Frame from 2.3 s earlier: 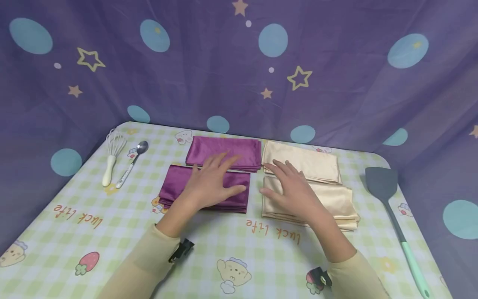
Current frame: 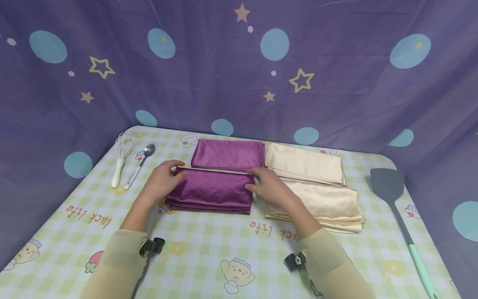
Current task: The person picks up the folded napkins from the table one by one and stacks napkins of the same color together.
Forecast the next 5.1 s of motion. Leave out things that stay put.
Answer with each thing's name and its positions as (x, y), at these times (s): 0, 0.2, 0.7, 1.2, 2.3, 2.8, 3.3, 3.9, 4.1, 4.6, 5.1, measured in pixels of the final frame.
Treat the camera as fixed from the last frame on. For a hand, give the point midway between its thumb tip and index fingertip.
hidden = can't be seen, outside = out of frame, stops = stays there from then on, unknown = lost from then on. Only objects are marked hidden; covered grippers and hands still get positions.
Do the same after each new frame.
folded purple satin napkin: (211, 191) (211, 191) (210, 191) (211, 193) (213, 189) (215, 185) (218, 180) (221, 174) (223, 172) (226, 168) (227, 164)
left hand: (180, 168) (178, 169) (174, 172) (175, 177) (175, 171) (176, 169) (179, 163) (183, 157) (184, 155) (187, 152) (190, 148)
right hand: (241, 179) (241, 179) (242, 180) (245, 183) (245, 176) (247, 170) (250, 164) (252, 159) (253, 157) (256, 154) (258, 151)

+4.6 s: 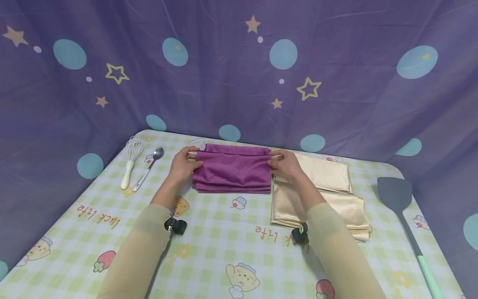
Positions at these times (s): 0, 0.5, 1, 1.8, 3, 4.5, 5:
folded purple satin napkin: (233, 172) (234, 168) (235, 164) stops
left hand: (195, 156) (198, 152) (198, 150) (198, 148) (213, 147) (256, 180) (260, 186)
right hand: (263, 159) (265, 156) (264, 153) (265, 152) (288, 157) (330, 177) (347, 185)

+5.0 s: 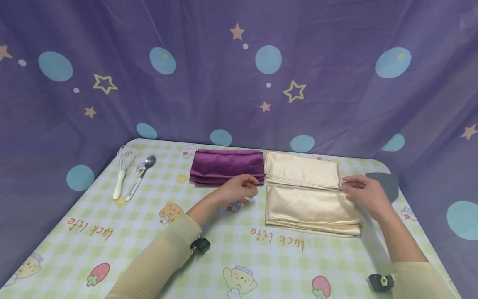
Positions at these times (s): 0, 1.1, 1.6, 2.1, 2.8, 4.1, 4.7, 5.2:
folded cream satin napkin: (312, 209) (312, 209) (312, 212) (312, 211) (312, 208) (312, 202) (312, 196) (310, 189)
left hand: (253, 187) (259, 190) (265, 191) (268, 191) (266, 188) (266, 181) (267, 175) (266, 169)
right hand: (336, 183) (342, 199) (341, 201) (341, 197) (341, 195) (346, 188) (345, 181) (342, 177)

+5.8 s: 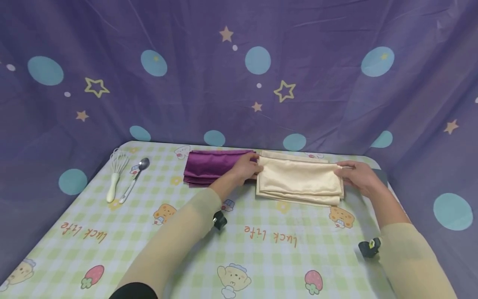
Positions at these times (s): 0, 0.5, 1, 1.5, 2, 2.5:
folded cream satin napkin: (300, 180) (298, 175) (298, 172) stops
left hand: (257, 163) (256, 160) (256, 157) (255, 155) (256, 155) (251, 153)
right hand: (329, 167) (327, 163) (326, 157) (324, 155) (324, 154) (329, 153)

